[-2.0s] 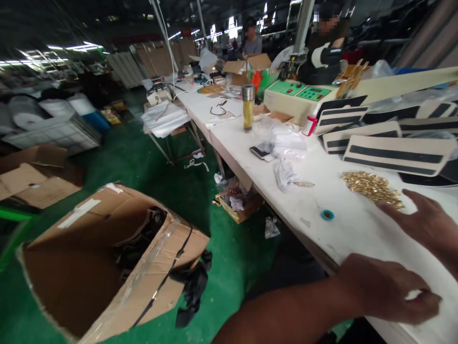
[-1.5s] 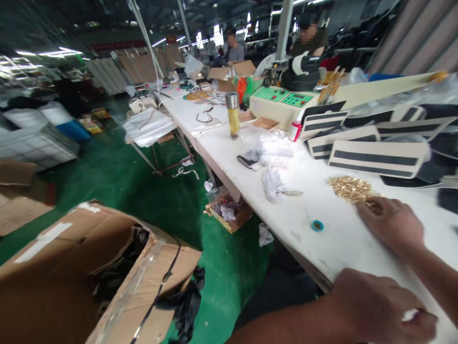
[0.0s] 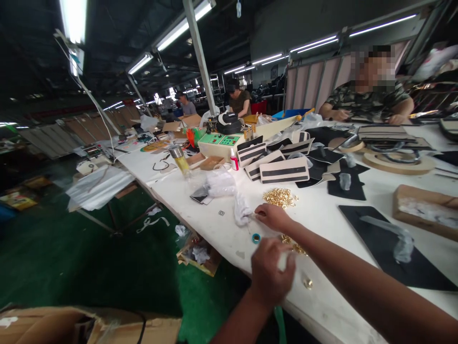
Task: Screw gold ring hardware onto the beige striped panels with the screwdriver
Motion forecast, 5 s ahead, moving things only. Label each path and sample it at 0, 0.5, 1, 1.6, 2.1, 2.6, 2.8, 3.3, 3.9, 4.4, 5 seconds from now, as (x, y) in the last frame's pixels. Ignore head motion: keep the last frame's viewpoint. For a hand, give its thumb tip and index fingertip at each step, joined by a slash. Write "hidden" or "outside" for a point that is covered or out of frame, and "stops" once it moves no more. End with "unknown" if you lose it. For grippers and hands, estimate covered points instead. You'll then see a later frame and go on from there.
small screwdriver with pale handle: (253, 215) (253, 217) (299, 211) (306, 224) (270, 230) (274, 229) (282, 227) (300, 238) (300, 241) (299, 242) (320, 226)
crumpled white wrapping: (242, 210) (242, 208) (234, 207) (233, 202) stops
gold ring fitting: (308, 283) (308, 283) (308, 283) (280, 262) (260, 247) (289, 272) (291, 265) (282, 256) (281, 256) (281, 255) hidden
left hand: (284, 249)/(285, 244) (244, 220)/(245, 210) (243, 213)/(236, 201) (310, 277)/(308, 275) (262, 249)/(259, 244) (284, 270)/(286, 268) (291, 269)/(292, 267) (284, 256)/(282, 255) (284, 255)/(282, 254) (285, 254)/(282, 253) (289, 254)/(288, 249)
right hand: (258, 215)/(256, 214) (261, 218)/(260, 220) (304, 212)/(299, 213) (302, 222)/(297, 222) (266, 230)/(266, 230) (268, 229)/(269, 229) (280, 226)/(278, 227) (298, 234)/(297, 241) (295, 237)/(295, 245) (294, 238)/(295, 245) (319, 218)/(316, 227)

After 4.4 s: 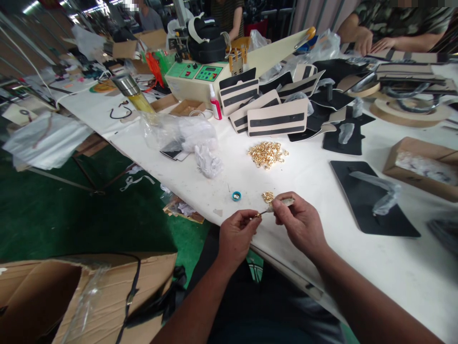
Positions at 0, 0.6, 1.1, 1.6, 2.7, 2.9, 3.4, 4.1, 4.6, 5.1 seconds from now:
small screwdriver with pale handle: (279, 205) (307, 188) (315, 185) (309, 187) (279, 204) (278, 204) (278, 205) (308, 185) (311, 184) (305, 188)
left hand: (261, 217)/(258, 215) (266, 215)/(265, 209) (275, 201)/(276, 198) (272, 204)/(271, 204) (256, 215)/(258, 211) (257, 214)/(258, 211) (257, 214)/(259, 210) (265, 206)/(265, 200) (268, 196)/(267, 194) (267, 199)/(268, 195)
right hand: (273, 202)/(273, 208) (308, 179)/(302, 188) (315, 175)/(307, 188) (312, 177)/(302, 200) (276, 201)/(273, 205) (276, 201)/(274, 205) (272, 203)/(272, 207) (310, 177)/(303, 191) (313, 174)/(305, 190) (309, 178)/(302, 193)

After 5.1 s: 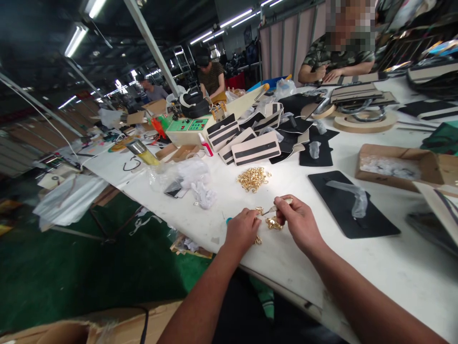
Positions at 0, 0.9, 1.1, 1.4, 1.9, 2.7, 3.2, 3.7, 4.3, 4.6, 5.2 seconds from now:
small screwdriver with pale handle: (278, 206) (268, 214) (269, 214) (268, 215) (265, 219) (282, 202) (279, 203) (270, 212) (269, 215) (267, 216) (251, 220)
gold ring fitting: (259, 212) (253, 224) (253, 224) (254, 224) (256, 227) hidden hidden hidden hidden hidden hidden
gold ring fitting: hidden hidden hidden hidden hidden hidden (259, 210) (254, 223) (254, 224) (251, 228) hidden
left hand: (257, 221)/(259, 217) (252, 227)/(253, 225) (253, 227)/(254, 225) (253, 228)/(254, 225) (253, 230)/(256, 226) (255, 211)/(251, 212) (255, 216)/(258, 211) (254, 227)/(249, 211) (252, 227)/(246, 207) (249, 230)/(244, 210) (252, 247)/(251, 239)
right hand: (276, 198)/(278, 211) (265, 211)/(267, 216) (265, 212)/(267, 216) (264, 212)/(266, 216) (259, 215)/(269, 227) (282, 193)/(285, 210) (277, 197)/(277, 210) (268, 206)/(269, 214) (265, 210)/(266, 216) (263, 212)/(263, 217) (248, 222)/(251, 217)

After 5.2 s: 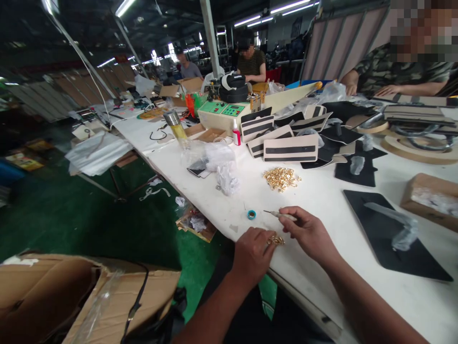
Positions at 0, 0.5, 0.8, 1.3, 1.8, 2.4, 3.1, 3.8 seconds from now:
small screwdriver with pale handle: (281, 216) (264, 216) (268, 213) (308, 192) (325, 194) (326, 194) (313, 208) (310, 211)
left hand: (276, 243)/(276, 235) (268, 249)/(270, 245) (261, 237)/(261, 233) (279, 216)/(283, 209) (283, 210)/(287, 212) (281, 207)/(282, 209) (284, 215)/(278, 211) (287, 218)/(280, 214)
right hand: (280, 217)/(279, 214) (261, 217)/(261, 216) (262, 212)/(264, 211) (317, 193)/(313, 194) (330, 193)/(322, 193) (332, 192)/(323, 193) (312, 204)/(308, 208) (308, 208)/(305, 213)

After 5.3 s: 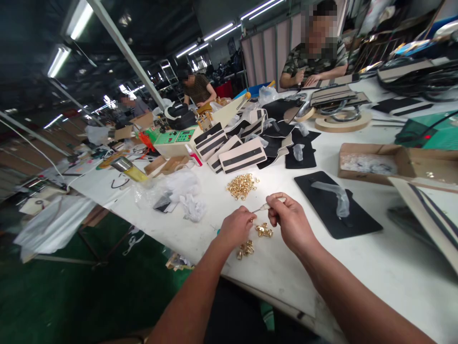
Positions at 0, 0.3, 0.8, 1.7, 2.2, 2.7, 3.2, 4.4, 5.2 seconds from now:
small screwdriver with pale handle: (268, 204) (270, 204) (268, 205) (267, 206) (257, 217) (255, 221) (255, 221) (270, 205) (266, 207)
left hand: (250, 223)/(256, 222) (253, 217)/(253, 220) (254, 224)/(255, 220) (252, 219)/(252, 220) (243, 233)/(240, 221) (243, 235)/(236, 217) (240, 236)/(236, 219) (261, 233)/(260, 227) (244, 221)/(244, 225)
right hand: (266, 197)/(269, 204) (268, 196)/(270, 204) (266, 197)/(269, 204) (265, 198)/(270, 205) (253, 210)/(257, 216) (249, 216)/(255, 220) (248, 217)/(254, 222) (266, 196)/(268, 205) (262, 198)/(265, 208)

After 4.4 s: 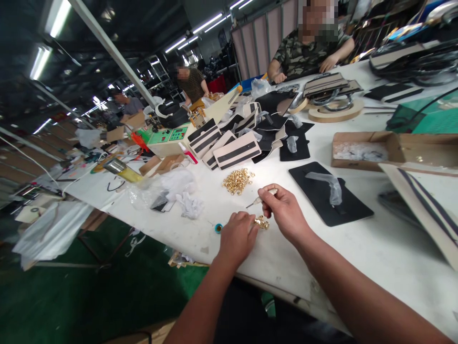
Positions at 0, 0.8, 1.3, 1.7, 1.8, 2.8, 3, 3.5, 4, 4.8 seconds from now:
small screwdriver with pale handle: (262, 198) (258, 200) (247, 216) (247, 216) (247, 216) (243, 213) (242, 221) (245, 224) (264, 194) (262, 196)
gold ring fitting: hidden (239, 220) (233, 223) (232, 225) (232, 225) (228, 224) (227, 231) (231, 238) hidden hidden
left hand: (257, 226)/(256, 220) (239, 215)/(240, 219) (228, 218)/(235, 222) (229, 218)/(230, 227) (228, 218)/(230, 227) (225, 219)/(227, 226) (221, 223)/(226, 232) (225, 230)/(225, 240) (247, 238)/(244, 243) (259, 219)/(257, 220)
right hand: (258, 189)/(261, 198) (254, 192)/(259, 201) (241, 212)/(246, 217) (241, 214)/(245, 217) (241, 214)/(245, 217) (240, 215)/(241, 216) (237, 218)/(240, 224) (237, 218)/(244, 230) (262, 189)/(263, 194) (259, 191)/(262, 197)

